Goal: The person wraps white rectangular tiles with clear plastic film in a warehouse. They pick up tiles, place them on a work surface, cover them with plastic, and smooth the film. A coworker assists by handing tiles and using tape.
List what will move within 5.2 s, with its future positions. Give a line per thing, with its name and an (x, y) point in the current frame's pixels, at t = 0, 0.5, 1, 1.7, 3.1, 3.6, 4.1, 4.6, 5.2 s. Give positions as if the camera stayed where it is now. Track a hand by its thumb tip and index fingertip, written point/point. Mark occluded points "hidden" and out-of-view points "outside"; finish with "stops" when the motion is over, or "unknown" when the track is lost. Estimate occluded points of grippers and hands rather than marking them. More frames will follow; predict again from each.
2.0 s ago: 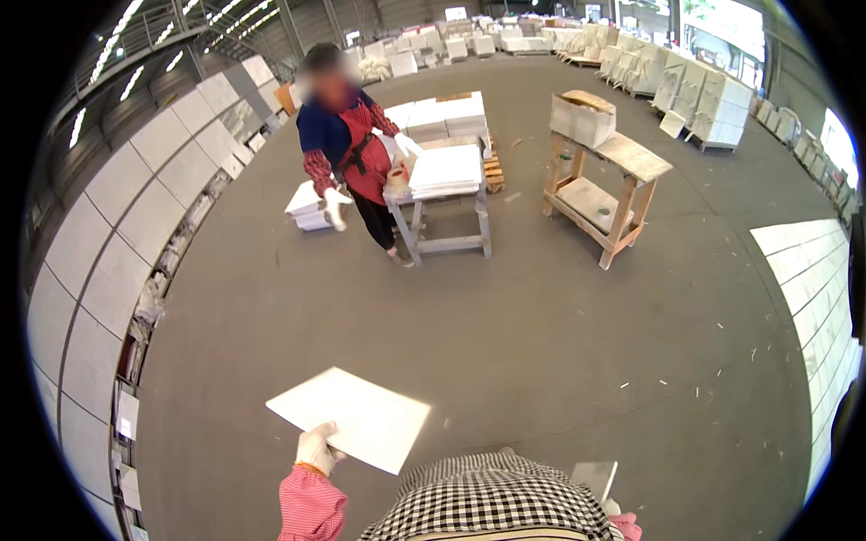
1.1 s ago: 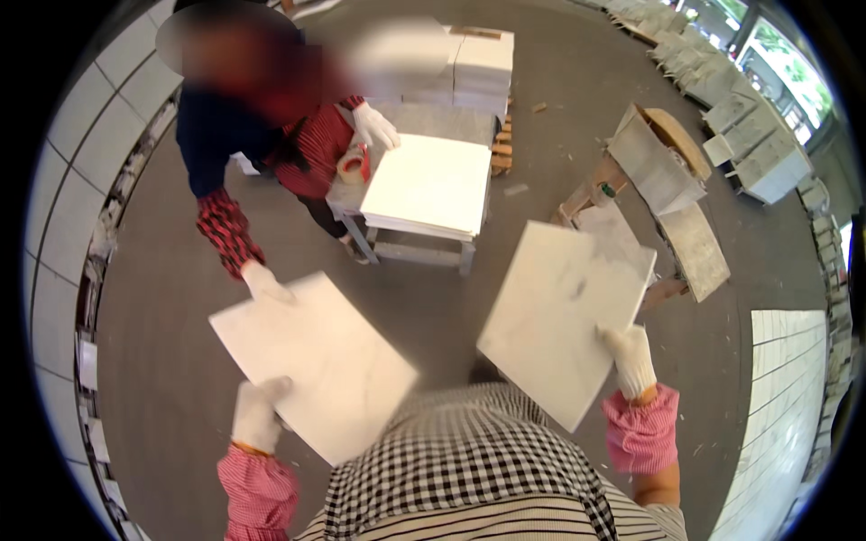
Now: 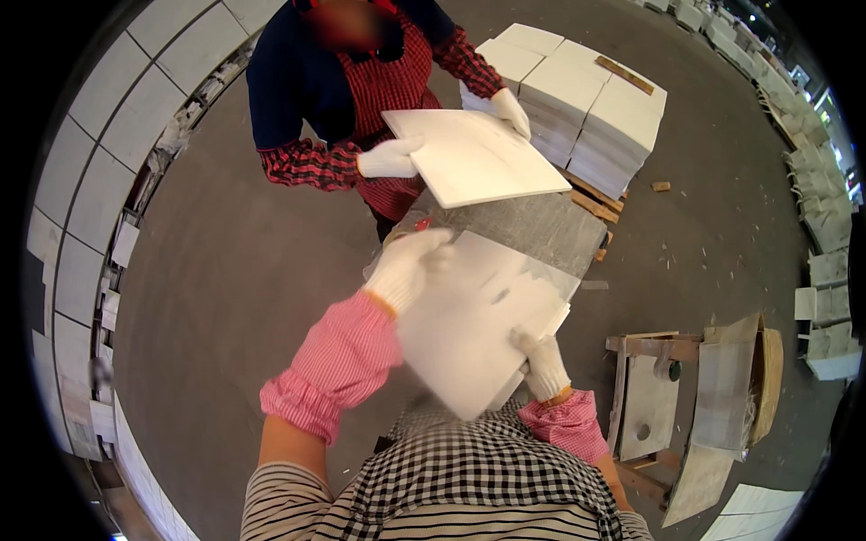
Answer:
white marble tile with grey blotches: (474, 322) (474, 312) (477, 314) (472, 308) (762, 405) stops
clear plastic film sheet: hidden hidden hidden hidden (747, 418) (755, 392) (764, 396) (770, 327) (775, 375)
left hand: (439, 234)/(447, 239) (424, 347)/(403, 347) (433, 353)/(417, 353) (469, 349)/(448, 322) (743, 418)/(739, 410) (762, 376)/(757, 374) (765, 381)/(760, 378) (770, 279)/(770, 280) (790, 321)/(789, 319)
right hand: (514, 332)/(511, 325) (517, 337)/(510, 342) (520, 348)/(531, 354) (661, 425)/(661, 419) (750, 424)/(755, 421) (736, 431)/(735, 430) (767, 402)/(776, 395) (710, 421)/(710, 418) (786, 365)/(797, 338)

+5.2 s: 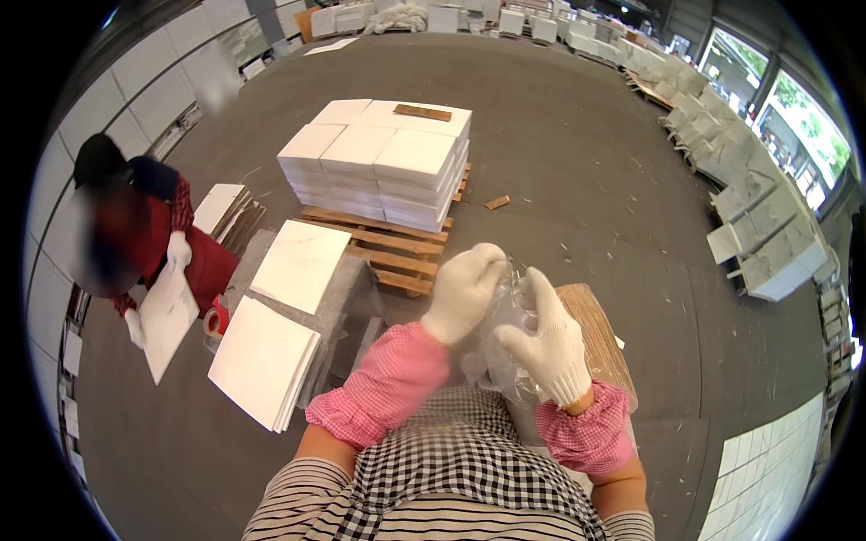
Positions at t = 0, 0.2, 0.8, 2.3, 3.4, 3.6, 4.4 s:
clear plastic film sheet: (503, 338) (495, 336) (457, 271) (314, 223) (366, 290) (361, 290) (325, 270)
left hand: (499, 261)/(500, 259) (490, 266)/(488, 265) (426, 262)/(430, 258) (281, 251)/(284, 250) (382, 333)/(385, 336) (381, 333)/(383, 336) (323, 299)/(322, 305)
right hand: (502, 319)/(529, 276) (493, 293)/(505, 269) (449, 211)/(448, 205) (337, 242)/(338, 241) (405, 309)/(414, 307) (403, 308)/(413, 305) (345, 242)/(350, 242)

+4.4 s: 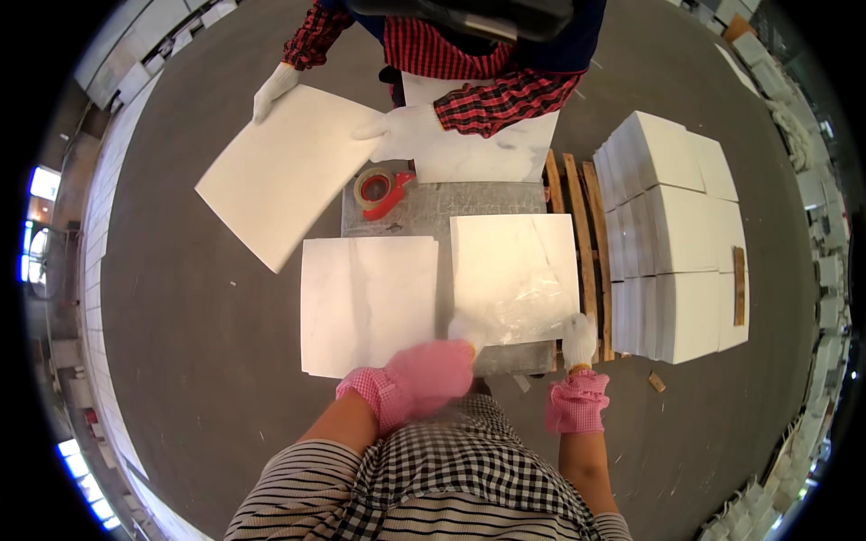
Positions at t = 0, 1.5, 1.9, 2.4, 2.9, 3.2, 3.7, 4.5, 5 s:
white marble tile with thin veins: (514, 276) (515, 278) (521, 272) (461, 312) (367, 318) (408, 315) (534, 301) (514, 294) (516, 298)
clear plastic film sheet: (525, 304) (526, 299) (530, 285) (486, 329) (374, 335) (437, 333) (540, 325) (528, 311) (541, 297)
left hand: (486, 322)/(479, 318) (480, 311)/(467, 317) (473, 303)/(465, 308) (398, 336)/(398, 345) (315, 348)/(320, 357) (353, 340)/(352, 346) (476, 316)/(469, 325) (461, 328)/(454, 330) (497, 299)/(508, 267)
right hand: (569, 321)/(571, 323) (567, 311)/(562, 313) (584, 297)/(581, 301) (541, 343)/(538, 341) (445, 340)/(444, 336) (492, 344)/(489, 340) (596, 349)/(593, 351) (572, 323)/(568, 324) (569, 328)/(567, 329)

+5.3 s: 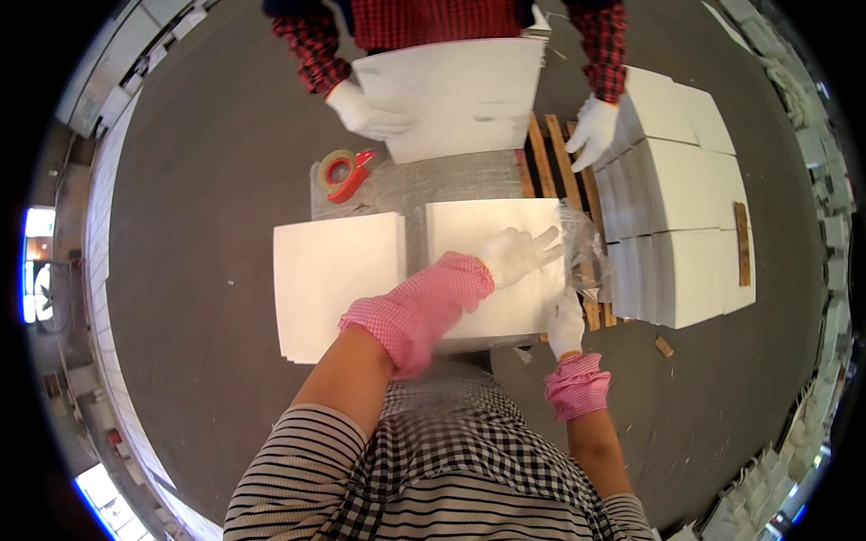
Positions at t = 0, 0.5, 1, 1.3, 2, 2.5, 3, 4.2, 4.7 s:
clear plastic film sheet: (575, 250) (605, 276) (598, 348) (580, 375) (594, 407) (644, 424) (647, 423) (690, 320) (546, 270)
left hand: (525, 262)/(550, 243) (558, 259)/(593, 228) (580, 297)/(599, 313) (568, 340)/(575, 357) (550, 377)/(575, 388) (600, 416)/(613, 429) (629, 368)/(635, 368) (653, 245)/(643, 248) (501, 228)/(500, 228)
right hand: (555, 304)/(559, 294) (548, 335)/(551, 329) (545, 359)/(550, 355) (549, 383)/(548, 375) (574, 419)/(584, 416) (578, 441)/(585, 432) (628, 465)/(629, 464) (651, 387)/(661, 385) (541, 324)/(545, 313)

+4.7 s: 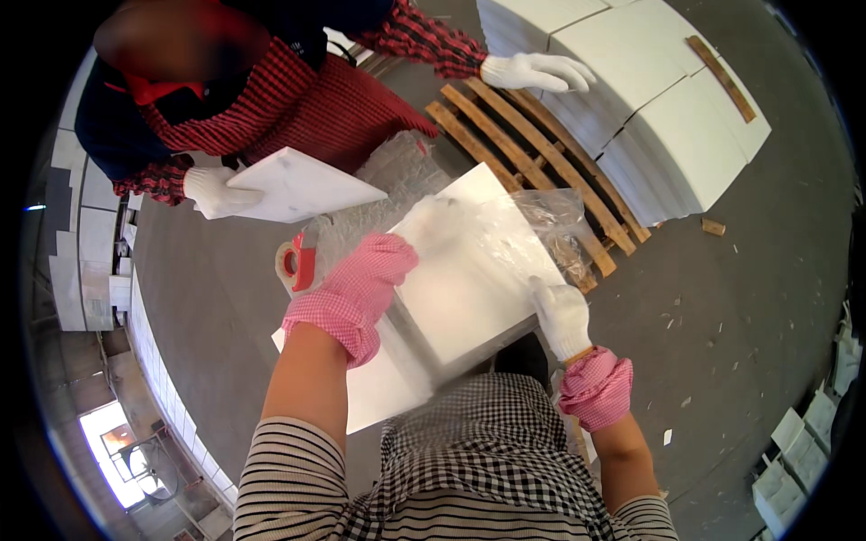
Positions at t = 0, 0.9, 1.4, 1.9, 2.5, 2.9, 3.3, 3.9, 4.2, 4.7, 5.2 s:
clear plastic film sheet: (514, 237) (469, 283) (476, 268) (475, 273) (490, 269) (482, 272) (467, 272) (469, 262) (468, 262) (492, 268) (541, 251)
left hand: (449, 221)/(450, 221) (387, 260)/(387, 251) (426, 272)/(393, 247) (426, 273)/(394, 251) (421, 257)/(411, 245) (422, 253)/(411, 239) (429, 253)/(400, 239) (433, 250)/(405, 234) (433, 249)/(407, 233) (431, 257)/(410, 245) (394, 274)/(386, 258)
right hand: (535, 296)/(533, 283) (443, 344)/(440, 333) (438, 365)/(426, 350) (411, 328)/(404, 313) (440, 333)/(433, 316) (467, 311)/(463, 286) (479, 256)/(480, 229) (534, 240)/(540, 231) (543, 239)/(548, 241) (512, 263)/(519, 238) (561, 255)/(551, 248)

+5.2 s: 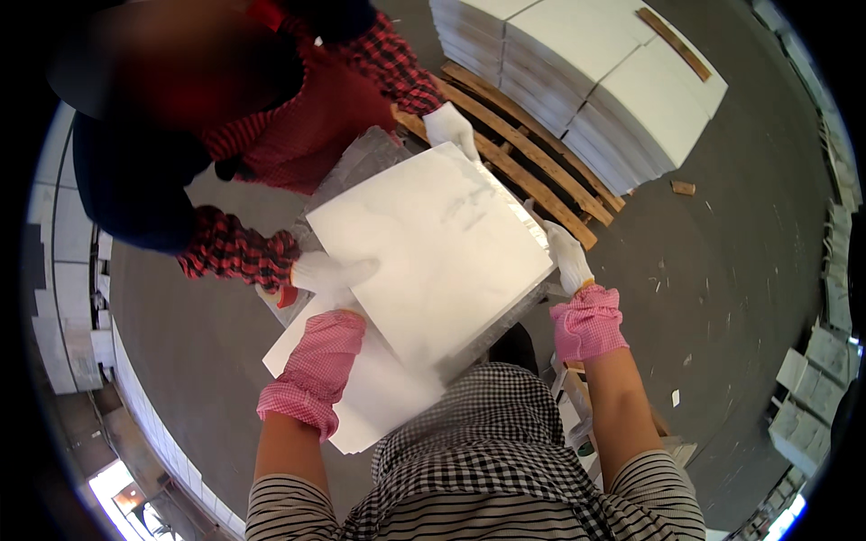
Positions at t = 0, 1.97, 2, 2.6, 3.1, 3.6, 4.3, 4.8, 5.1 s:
clear plastic film sheet: hidden hidden hidden outside outside (657, 531) (719, 502) (766, 476) (736, 481)
left hand: (386, 271)/(375, 257) (550, 490)/(556, 472) (554, 495)/(562, 478) outside outside (670, 493)/(662, 494) (673, 497)/(668, 497) (679, 522)/(670, 517) (668, 496)/(667, 485)
right hand: (551, 227)/(539, 223) outside outside outside outside outside (627, 496)/(633, 487) (710, 540)/outside (711, 495)/(718, 493)

